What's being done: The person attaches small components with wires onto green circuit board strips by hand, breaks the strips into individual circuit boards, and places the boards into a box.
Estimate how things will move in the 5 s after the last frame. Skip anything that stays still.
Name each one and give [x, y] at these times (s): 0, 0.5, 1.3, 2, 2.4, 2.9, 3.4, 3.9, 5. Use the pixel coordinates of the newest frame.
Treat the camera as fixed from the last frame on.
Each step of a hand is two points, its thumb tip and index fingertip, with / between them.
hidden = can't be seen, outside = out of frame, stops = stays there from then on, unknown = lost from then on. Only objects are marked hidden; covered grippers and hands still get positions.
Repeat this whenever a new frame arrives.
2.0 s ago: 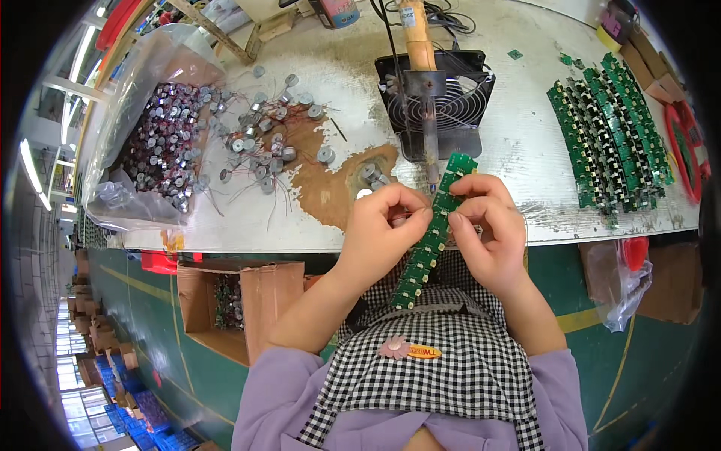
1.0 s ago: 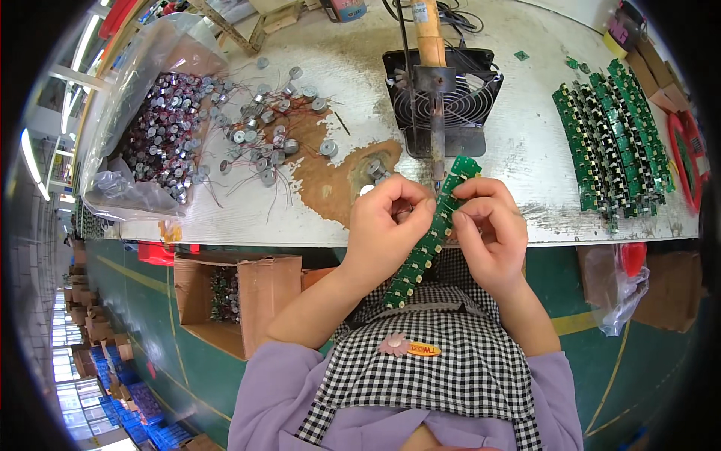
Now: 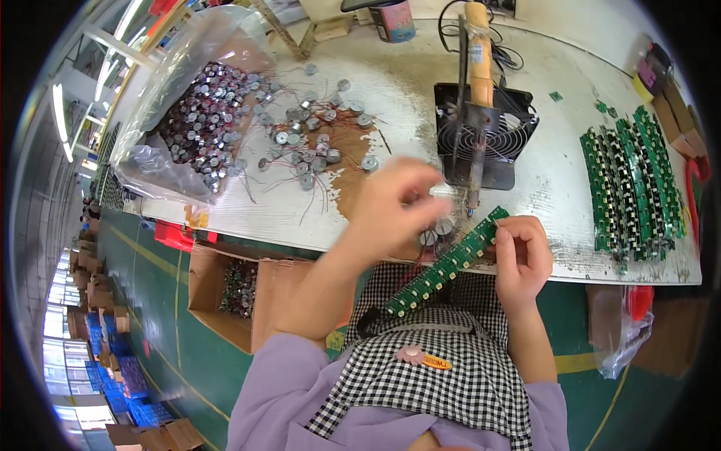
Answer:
left hand: [436, 198]/[428, 179] [369, 114]/[369, 112] [448, 244]/[447, 239] [457, 224]/[450, 225] [456, 234]/[451, 232] [457, 221]/[449, 222] [388, 162]/[381, 145] [317, 123]/[314, 121] [459, 228]/[454, 230]
right hand: [502, 230]/[504, 234] [497, 227]/[499, 232] [480, 245]/[490, 244] [482, 233]/[488, 234] [480, 246]/[488, 247] [477, 235]/[484, 235] [491, 236]/[494, 238] [488, 235]/[492, 235] [475, 247]/[483, 248]

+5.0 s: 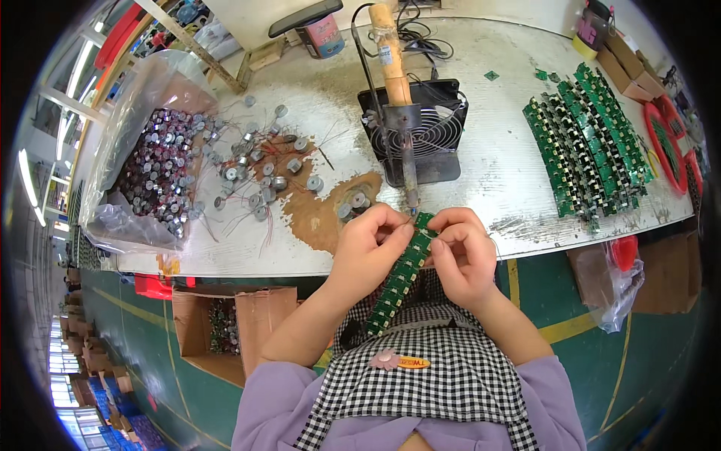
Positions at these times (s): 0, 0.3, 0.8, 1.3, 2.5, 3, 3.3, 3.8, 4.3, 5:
green circuit board strip: [402, 275] [402, 274] [401, 279] [396, 279] [418, 280] [375, 254] [334, 266] [322, 265] [318, 259] [313, 239]
left hand: [409, 228]/[406, 231] [407, 222]/[403, 226] [412, 228]/[406, 231] [410, 232]/[405, 229] [377, 325]/[385, 309] [339, 279]/[337, 258] [306, 254]/[317, 236] [311, 236]/[322, 244] [308, 248]/[315, 244] [306, 241]/[317, 238]
right hand: [430, 243]/[437, 242] [428, 234]/[434, 233] [440, 238]/[442, 239] [428, 231]/[432, 229] [446, 208]/[450, 206] [489, 225]/[491, 210] [383, 294]/[376, 267] [317, 281]/[328, 282] [324, 275]/[338, 278] [321, 269]/[326, 264]

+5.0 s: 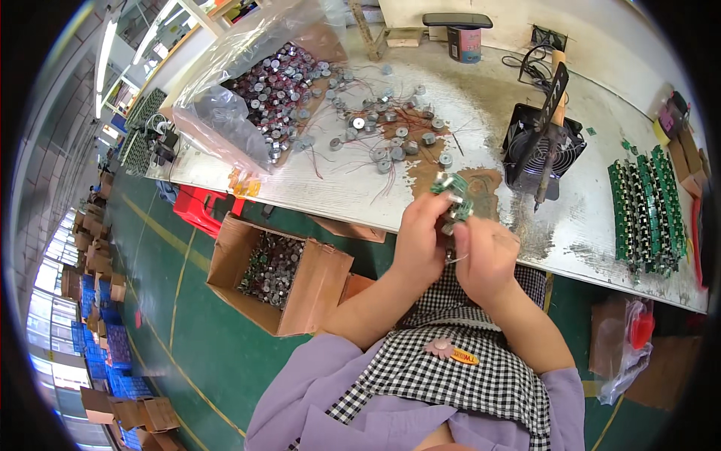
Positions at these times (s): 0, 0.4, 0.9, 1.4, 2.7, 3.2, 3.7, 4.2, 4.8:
green circuit board strip: [454, 200] [444, 194] [440, 208] [441, 213] [405, 268] [292, 262] hidden hidden hidden
green circuit board strip: [618, 212] [618, 212] [618, 212] [618, 212] [618, 212] [618, 212] [615, 213] [582, 225] [558, 229]
left hand: [442, 201]/[450, 203] [437, 199]/[447, 199] [421, 207]/[444, 208] [437, 227]/[452, 217] [397, 295]/[398, 304] [285, 267]/[285, 243] [469, 310]/[488, 299] [574, 273]/[573, 287] [526, 270]/[517, 270]
right hand: [457, 226]/[463, 223] [460, 220]/[465, 223] [462, 217]/[469, 220] [468, 227]/[477, 228] [460, 284]/[459, 268] [507, 263]/[506, 255] [621, 259]/[627, 255] [587, 277]/[595, 270] [538, 276]/[541, 265]

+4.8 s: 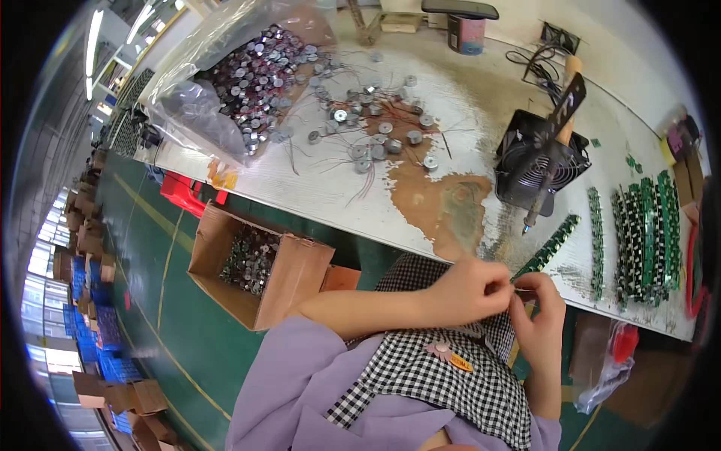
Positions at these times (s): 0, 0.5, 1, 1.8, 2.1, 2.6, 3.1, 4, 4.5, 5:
green circuit board strip: [548, 250] [549, 244] [564, 229] [571, 226] [573, 223] [572, 211] stops
left hand: [507, 292]/[498, 290] [409, 135]/[411, 123] [376, 87]/[375, 82] [483, 262]/[480, 264] [494, 252]/[491, 252] [503, 236]/[499, 239] [503, 234]/[498, 237] [508, 246]/[501, 243] [504, 247]/[500, 245] [510, 240]/[506, 238]
right hand: [520, 296]/[525, 286] [536, 276]/[533, 275] [554, 265]/[552, 270] [536, 269]/[540, 272] [527, 272]/[535, 275] [528, 263]/[536, 265] [526, 261]/[534, 263] [524, 259]/[532, 260] [521, 261]/[530, 264] [526, 256]/[533, 259]

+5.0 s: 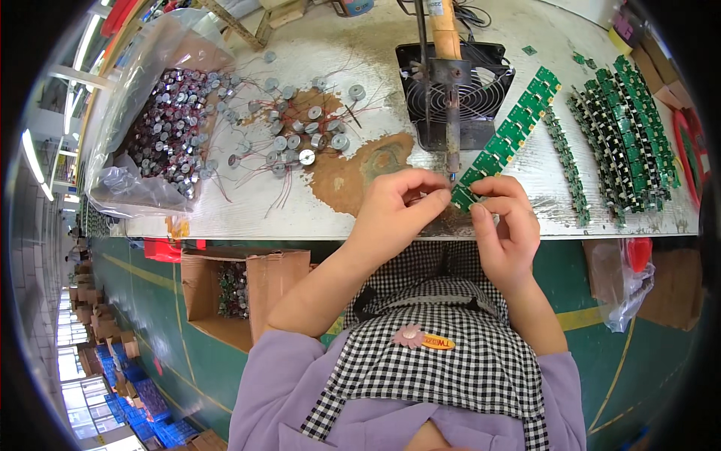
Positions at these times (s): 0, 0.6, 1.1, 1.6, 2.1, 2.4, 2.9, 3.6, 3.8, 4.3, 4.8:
green circuit board strip: [509, 138] [503, 137] [514, 168] [495, 168] [510, 151] [503, 152] [509, 153] [501, 140] [501, 148] [495, 145] [492, 146]
small round metal component with wires: hidden hidden hidden hidden hidden [391, 254] [411, 206] stops
left hand: [448, 194]/[446, 192] [441, 198]/[439, 198] [424, 185]/[424, 172] [344, 94]/[344, 93] [324, 111]/[333, 108] [403, 210]/[407, 212] [439, 197]/[435, 197] [441, 191]/[436, 193] [443, 198]/[437, 197] stops
right hand: [474, 206]/[483, 207] [463, 213]/[473, 212] [499, 200]/[501, 202] [486, 184]/[485, 184] [489, 186]/[494, 192] [471, 210]/[477, 207] [477, 213]/[485, 213] [471, 208]/[482, 209] [472, 213]/[483, 214] [471, 206]/[479, 206] [464, 209]/[474, 208]

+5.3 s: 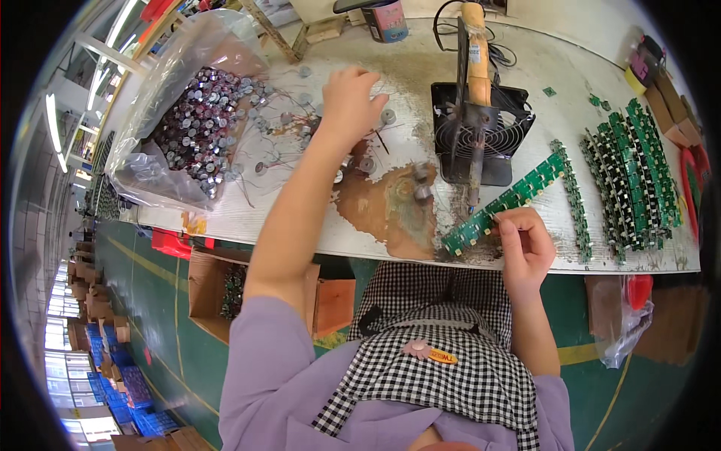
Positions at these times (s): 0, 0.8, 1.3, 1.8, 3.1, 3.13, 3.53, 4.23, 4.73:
green circuit board strip: [506, 204] [506, 196] [508, 198] [511, 180] [505, 212] [505, 212] [493, 213] stops
small round metal component with wires: hidden [410, 263] [428, 232] [431, 219] [435, 230] [433, 228] [410, 202] stops
left hand: [384, 98]/[381, 85] [439, 221]/[438, 224] [456, 229]/[450, 225] [461, 218]/[453, 217] [457, 233]/[452, 228] [456, 231]/[453, 226] [364, 131]/[359, 134] [355, 125]/[352, 122] [275, 108]/[274, 115]
right hand: [508, 221]/[506, 227] [484, 234]/[491, 234] [486, 236]/[494, 236] [484, 226]/[491, 226] [502, 229]/[506, 229] [507, 225]/[510, 228] stops

